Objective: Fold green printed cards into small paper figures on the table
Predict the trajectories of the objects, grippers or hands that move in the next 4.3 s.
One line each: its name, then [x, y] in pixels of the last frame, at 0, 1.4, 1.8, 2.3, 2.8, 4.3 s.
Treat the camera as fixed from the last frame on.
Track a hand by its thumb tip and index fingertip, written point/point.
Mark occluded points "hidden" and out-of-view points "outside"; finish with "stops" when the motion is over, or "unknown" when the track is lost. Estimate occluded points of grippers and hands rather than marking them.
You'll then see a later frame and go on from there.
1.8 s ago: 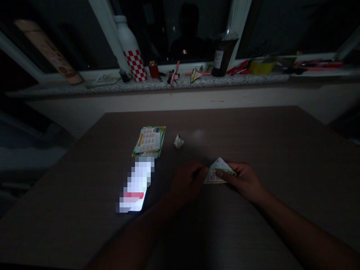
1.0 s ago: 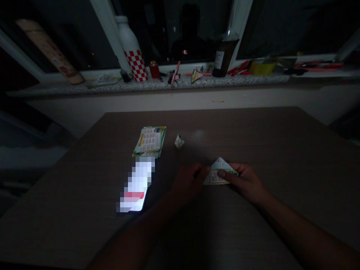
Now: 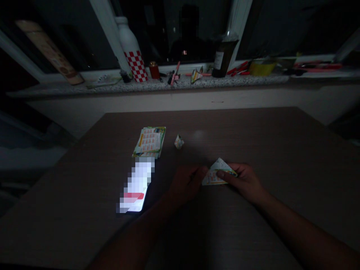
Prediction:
folded green printed card: [219, 172] [221, 180] [217, 177] [212, 175] [211, 174] [210, 169]
left hand: [208, 169]/[205, 183] [210, 169]/[210, 181] [203, 178]/[204, 162] [204, 185]/[207, 171] [206, 182]/[207, 175] [207, 176]/[208, 168]
right hand: [218, 174]/[213, 174] [221, 179]/[216, 169] [222, 171]/[213, 165] [221, 181]/[215, 169] [223, 182]/[216, 182] [218, 173]/[215, 173]

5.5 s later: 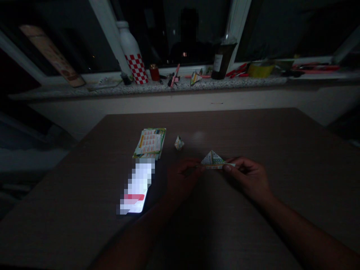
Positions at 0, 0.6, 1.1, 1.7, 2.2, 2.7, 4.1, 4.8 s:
folded green printed card: [214, 161] [214, 163] [214, 163] [212, 167] [211, 167] [210, 166] [210, 168] [211, 169]
left hand: [203, 168]/[202, 166] [205, 168]/[203, 166] [205, 167]/[203, 170] [216, 176]/[210, 164] [215, 173]/[209, 167] [211, 171]/[207, 165] [210, 175]/[205, 161] [212, 175]/[211, 176]
right hand: [224, 167]/[228, 170] [221, 169]/[220, 166] [221, 169]/[219, 168] [219, 173]/[217, 171] [218, 173]/[216, 173] [215, 175]/[218, 158] [221, 174]/[221, 175] [220, 182]/[216, 183]

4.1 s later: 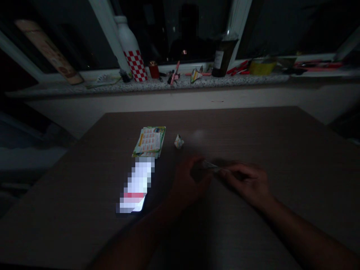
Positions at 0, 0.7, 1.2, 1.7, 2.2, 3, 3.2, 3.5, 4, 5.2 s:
folded green printed card: [211, 167] [212, 168] [212, 169] [213, 166] [211, 168] [209, 171] [209, 170] [209, 170] [209, 175] [209, 182]
left hand: [210, 174]/[205, 160] [212, 174]/[212, 175] [204, 164]/[204, 166] [214, 174]/[210, 165] [213, 172]/[213, 177] [215, 175]/[214, 176] [213, 173]/[212, 175] [215, 174]/[213, 176] [218, 179]/[217, 181] [218, 184]/[216, 186]
right hand: [222, 173]/[221, 174] [220, 181]/[217, 182] [224, 180]/[221, 180] [225, 171]/[227, 178] [221, 172]/[222, 177] [221, 171]/[219, 173] [224, 175]/[221, 172] [224, 175]/[217, 170] [223, 180]/[220, 183] [222, 177]/[234, 199]

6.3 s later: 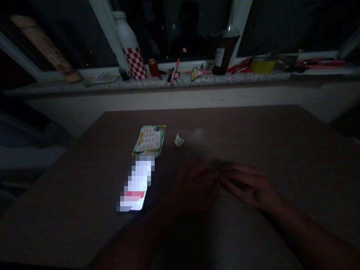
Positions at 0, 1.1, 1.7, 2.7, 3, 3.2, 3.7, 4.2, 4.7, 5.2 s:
folded green printed card: hidden [217, 175] [221, 169] [217, 179] [214, 184] [213, 185] [215, 182] [214, 176] [217, 181] [216, 175]
left hand: [216, 183]/[217, 182] [202, 175]/[203, 174] [195, 168]/[196, 166] [216, 183]/[216, 181] [215, 181]/[216, 186] [215, 180]/[217, 183] [213, 179]/[214, 183] [213, 176]/[215, 179] [216, 179]/[219, 180] [211, 173]/[213, 175]
right hand: [225, 182]/[220, 182] [232, 179]/[230, 179] [237, 173]/[237, 172] [223, 180]/[225, 182] [223, 181]/[225, 184] [223, 180]/[225, 183] [222, 176]/[223, 175] [220, 177]/[220, 178] [223, 176]/[225, 180] [224, 171]/[222, 169]

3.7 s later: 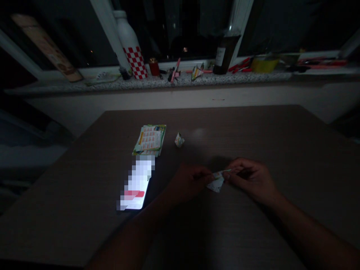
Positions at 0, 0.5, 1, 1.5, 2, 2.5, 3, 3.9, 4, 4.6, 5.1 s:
folded green printed card: [217, 181] [215, 175] [219, 180] [217, 174] [214, 173] [219, 172] [222, 175] [223, 182] [223, 182] [226, 183] [227, 178]
left hand: [215, 178]/[215, 182] [215, 175]/[216, 179] [218, 178]/[220, 179] [212, 172]/[215, 174] [214, 169]/[201, 155] [214, 176]/[216, 175] [215, 178]/[217, 179] [214, 173]/[212, 174] [214, 173]/[211, 174] [214, 176]/[211, 175] [212, 173]/[211, 179]
right hand: [224, 175]/[225, 174] [221, 176]/[221, 177] [224, 175]/[227, 179] [226, 170]/[223, 168] [225, 177]/[219, 172] [227, 179]/[223, 177] [229, 175]/[230, 177] [218, 180]/[222, 186] [218, 181]/[221, 186] [221, 182]/[223, 185] [223, 183]/[224, 185]

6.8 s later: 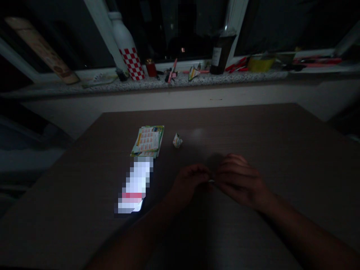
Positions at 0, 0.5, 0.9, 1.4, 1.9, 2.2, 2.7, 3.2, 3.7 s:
folded green printed card: [213, 181] [227, 180] [225, 179] [227, 180] [229, 181] [228, 181] [220, 169] [216, 165] [209, 158]
left hand: [210, 177]/[211, 176] [212, 182]/[213, 182] [212, 180]/[213, 182] [214, 184]/[216, 185] [214, 181]/[214, 183] [213, 180]/[213, 183] [203, 168]/[203, 173] [206, 175]/[202, 166] [200, 167]/[200, 166]
right hand: [219, 184]/[215, 183] [220, 183]/[217, 183] [220, 182]/[216, 181] [222, 184]/[219, 184] [222, 183]/[221, 183] [220, 182]/[220, 183] [225, 170]/[225, 157] [222, 162]/[220, 157] [220, 167]/[219, 156]

